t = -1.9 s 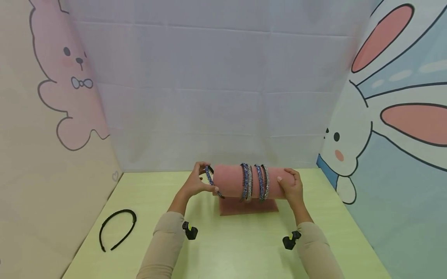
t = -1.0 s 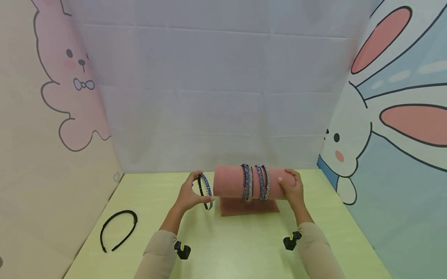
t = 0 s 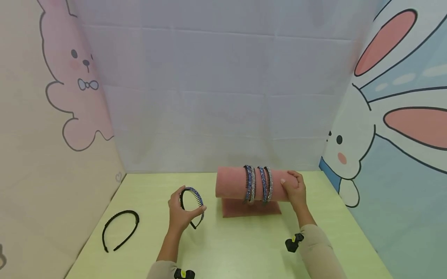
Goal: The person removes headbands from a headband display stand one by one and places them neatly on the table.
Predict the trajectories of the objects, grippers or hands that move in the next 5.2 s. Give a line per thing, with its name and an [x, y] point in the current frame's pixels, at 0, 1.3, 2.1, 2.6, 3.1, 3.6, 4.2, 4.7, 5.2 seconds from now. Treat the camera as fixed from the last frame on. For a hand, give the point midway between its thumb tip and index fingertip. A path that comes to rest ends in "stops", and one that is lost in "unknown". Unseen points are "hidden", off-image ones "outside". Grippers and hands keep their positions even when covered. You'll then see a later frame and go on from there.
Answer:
blue rhinestone black headband: [197, 195] [169, 203] [156, 204] [158, 204] [161, 203] [161, 206] stops
left hand: [194, 196] [168, 208] [153, 209] [155, 211] [157, 211] stops

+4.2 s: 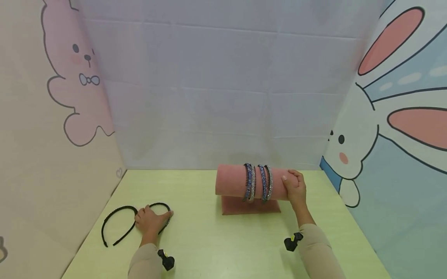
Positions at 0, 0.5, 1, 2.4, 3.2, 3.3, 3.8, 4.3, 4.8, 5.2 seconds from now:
left hand: [157, 210] [158, 209] [158, 208] [173, 198] [185, 192] [187, 191] [199, 189] [209, 186] [216, 181] [223, 179]

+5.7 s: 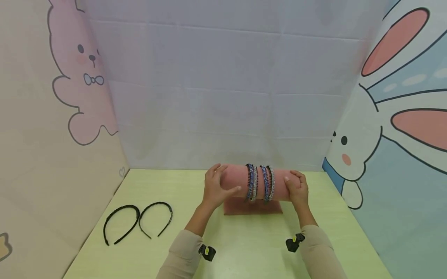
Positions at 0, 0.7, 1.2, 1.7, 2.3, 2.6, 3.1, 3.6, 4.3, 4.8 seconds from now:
blue rhinestone toothed headband: [251, 181] [251, 181] [251, 181] [252, 180] [252, 181] [252, 180] [250, 181] [245, 180] [243, 181] [240, 180]
left hand: [232, 177] [241, 173] [248, 172] [253, 171] [254, 176] [253, 177] [251, 178] [247, 179] [246, 178] [242, 177]

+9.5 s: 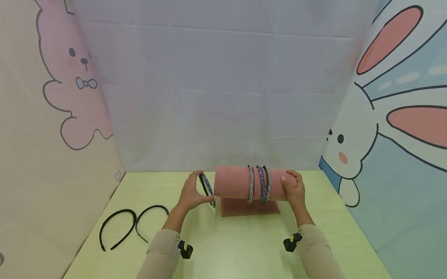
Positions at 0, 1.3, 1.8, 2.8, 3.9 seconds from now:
blue rhinestone toothed headband: [207, 184] [200, 193] [196, 197] [187, 200] [188, 201]
left hand: [208, 184] [199, 195] [194, 202] [185, 207] [186, 209]

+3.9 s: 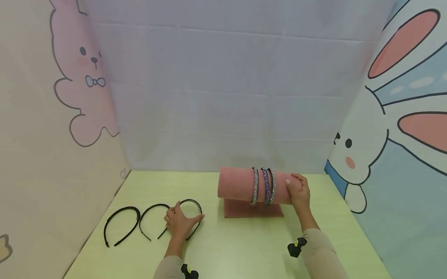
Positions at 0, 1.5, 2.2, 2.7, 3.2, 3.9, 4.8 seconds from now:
left hand: [189, 209] [194, 209] [196, 204] [198, 196] [203, 190] [216, 186] [232, 182]

